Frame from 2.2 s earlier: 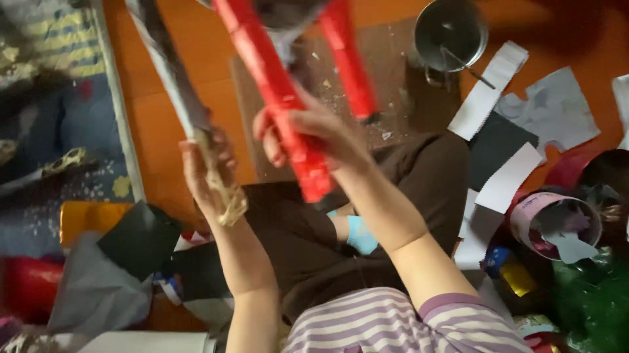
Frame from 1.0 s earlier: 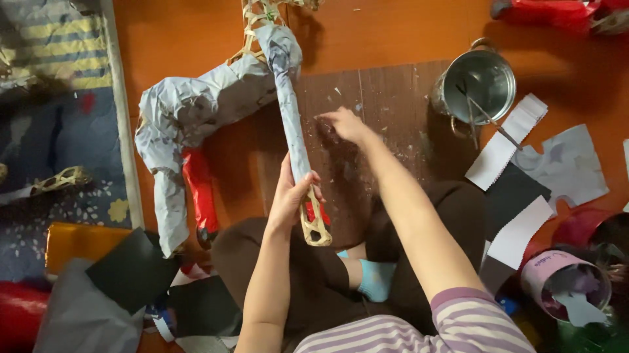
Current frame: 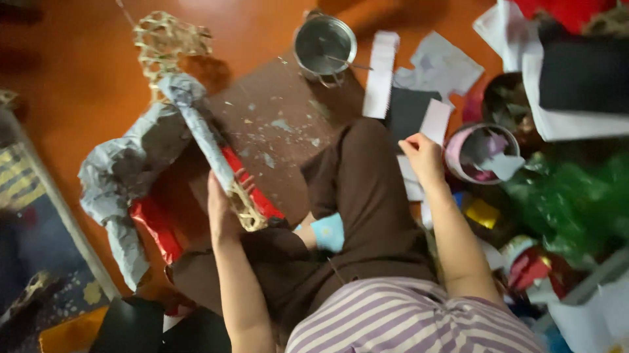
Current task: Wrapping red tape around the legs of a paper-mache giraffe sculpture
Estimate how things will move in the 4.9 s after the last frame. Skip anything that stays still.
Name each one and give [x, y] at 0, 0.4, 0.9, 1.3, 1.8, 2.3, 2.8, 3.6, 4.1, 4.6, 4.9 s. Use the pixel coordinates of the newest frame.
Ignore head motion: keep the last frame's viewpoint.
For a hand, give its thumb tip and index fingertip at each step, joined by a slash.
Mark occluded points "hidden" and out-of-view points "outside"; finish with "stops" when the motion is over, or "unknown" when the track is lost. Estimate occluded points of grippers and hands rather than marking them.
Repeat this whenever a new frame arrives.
black paper square: [409, 113] [409, 113] [409, 113] [411, 112] [425, 88] [338, 204] [287, 222] [285, 229] [279, 227] [270, 223] [265, 219]
left hand: [214, 176]/[213, 167] [217, 235]/[220, 223] [231, 227]/[232, 217] [233, 229]/[234, 218] [258, 230]/[259, 228] [306, 221]/[297, 205] [244, 230]/[243, 219] [265, 238]/[267, 230] [258, 238]/[251, 231] [246, 227]/[254, 220] [231, 231]/[244, 217]
right hand: [399, 141]/[404, 141] [414, 148]/[414, 149] [396, 145]/[398, 139] [399, 139]/[401, 141] [425, 119]/[423, 129] [306, 239]/[304, 237] [304, 210]/[306, 201] [295, 242]/[290, 237] [284, 215]/[287, 207] [289, 209]/[285, 192] [290, 225]/[283, 186]

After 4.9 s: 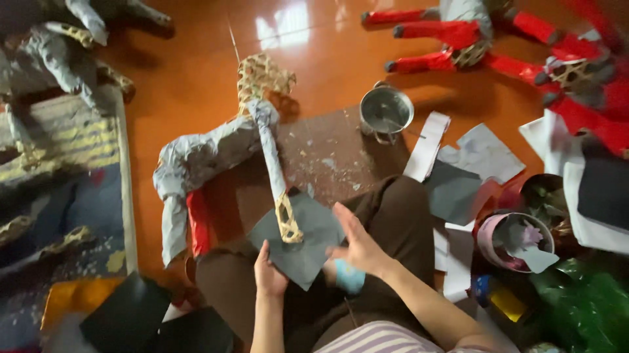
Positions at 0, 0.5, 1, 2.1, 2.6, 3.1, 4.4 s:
paper-mache giraffe sculpture: [228, 142] [228, 144] [228, 145] [228, 146] [228, 145] [230, 146] [227, 163]
black paper square: [300, 240] [282, 235] [292, 227] [280, 227] [293, 226] [301, 226] [292, 223]
left hand: [268, 240]/[283, 232] [290, 246]/[288, 229] [292, 234]/[287, 228] [291, 223]/[284, 222] [293, 208]/[288, 206] [301, 210]/[282, 199] [301, 217]/[281, 198]
right hand: [328, 248]/[333, 211] [291, 234]/[297, 229] [319, 248]/[311, 221] [291, 218]/[297, 213] [291, 214]/[295, 216] [330, 200]/[324, 199] [301, 230]/[303, 210]

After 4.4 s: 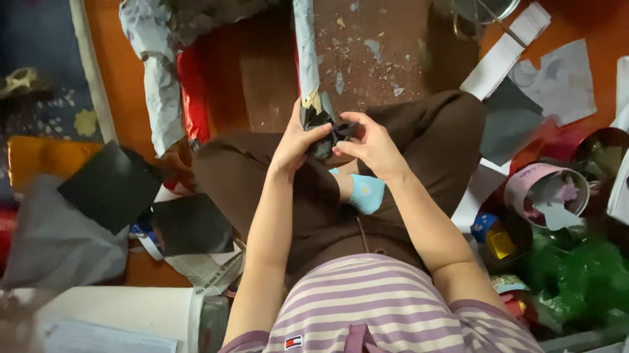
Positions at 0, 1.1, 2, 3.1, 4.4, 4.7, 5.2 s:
paper-mache giraffe sculpture: [231, 12] outside outside outside outside outside outside
black paper square: [322, 132] [336, 134] [320, 141] [321, 136] [335, 134] [329, 152] [334, 154]
red tape strip with white back: [536, 147] [536, 147] [535, 135] [584, 15] [484, 93] [424, 127] [403, 123]
left hand: [334, 125]/[308, 90] [331, 113]/[324, 107] [320, 124]/[328, 125] [326, 122]/[328, 120] [340, 112]/[333, 115] [313, 104]/[321, 109] [306, 134]/[304, 127]
right hand: [334, 144]/[340, 118] [351, 134]/[352, 124] [527, 138]/[549, 138] outside [397, 77]/[387, 51] [336, 140]/[326, 123] [333, 162]/[323, 138]

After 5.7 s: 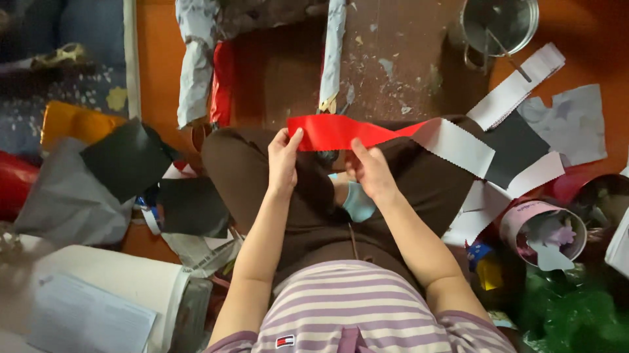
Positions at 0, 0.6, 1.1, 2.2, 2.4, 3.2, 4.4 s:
paper-mache giraffe sculpture: [270, 12] [268, 24] [273, 14] [280, 6] [281, 0] outside outside
red tape strip with white back: [378, 134] [388, 132] [391, 133] [404, 130] [400, 136] [287, 106] [412, 104]
left hand: [300, 129]/[300, 130] [311, 135]/[307, 116] [345, 141]/[323, 115] [328, 124]/[323, 108] [319, 133]/[296, 108] [277, 83]/[283, 92] [348, 124]/[334, 118]
right hand: [353, 139]/[347, 159] [346, 140]/[352, 154] [340, 138]/[340, 148] [319, 115]/[320, 113] [315, 112]/[318, 108] [317, 125]/[334, 104] [446, 88]/[466, 88]

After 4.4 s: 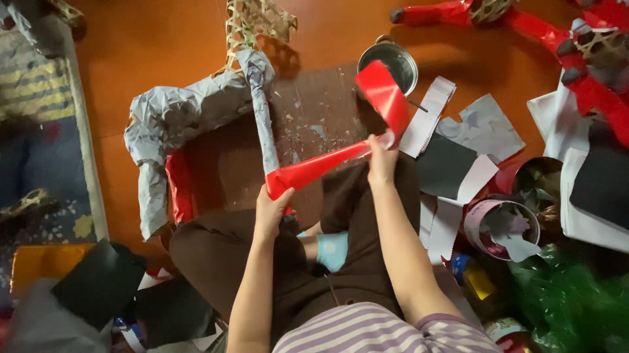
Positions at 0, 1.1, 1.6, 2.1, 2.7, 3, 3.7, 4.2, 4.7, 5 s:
paper-mache giraffe sculpture: [216, 100] [211, 104] [205, 111] [210, 115] [205, 115] [204, 113] [205, 114] [209, 111] [206, 112] [203, 111]
red tape strip with white back: [344, 155] [327, 151] [317, 159] [287, 174] [311, 162] [283, 167] [258, 196] [247, 173] [243, 168] [281, 107]
left hand: [295, 188]/[282, 186] [291, 190]/[282, 186] [293, 191]/[277, 172] [267, 192]/[223, 184] [291, 163]/[273, 151] [291, 180]/[279, 179] [292, 183]/[255, 161] [251, 186]/[232, 170] [234, 166]/[222, 162] [286, 131]/[274, 112]
right hand: [368, 135]/[385, 130] [387, 137]/[363, 119] [263, 185]/[271, 169] [268, 193]/[270, 176] [286, 176]/[291, 179] [284, 170]/[290, 184] [257, 163]/[255, 160] [262, 160]/[264, 156] [258, 163]/[262, 158] [268, 175]/[282, 151]

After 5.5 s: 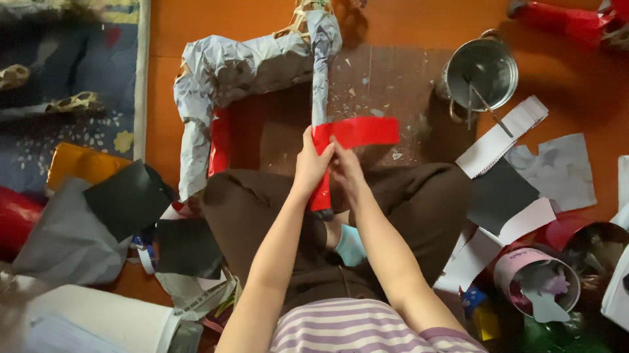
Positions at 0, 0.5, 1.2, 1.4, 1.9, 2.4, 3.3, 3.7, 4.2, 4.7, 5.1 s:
paper-mache giraffe sculpture: [270, 64] [273, 64] [273, 60] [271, 63] [275, 62] [281, 54] [277, 58] [272, 56] stops
red tape strip with white back: [344, 133] [312, 144] [339, 115] [337, 115] [322, 134] [325, 135] [326, 130] [323, 133] [322, 138] stops
thin glue applicator stick: [469, 105] [469, 105] [469, 105] [469, 105] [469, 105] [467, 99] [464, 88] [396, 99] [342, 101] [349, 87] [442, 97]
left hand: [335, 144]/[313, 125] [349, 165]/[315, 120] [325, 114]/[290, 92] [341, 123]/[322, 114] [349, 142]/[319, 111] [315, 97]/[282, 64] [312, 101]/[317, 89] [313, 101]/[314, 83] [310, 113]/[307, 81] [309, 121]/[306, 93] [311, 114]/[309, 93]
right hand: [332, 137]/[330, 150] [315, 118]/[313, 121] [341, 117]/[338, 131] [336, 115]/[337, 132] [316, 103]/[313, 103] [359, 90]/[370, 75] [468, 117]/[466, 110] [411, 144]/[403, 131] [368, 131]/[358, 121] [375, 124]/[370, 114] [444, 137]/[444, 129]

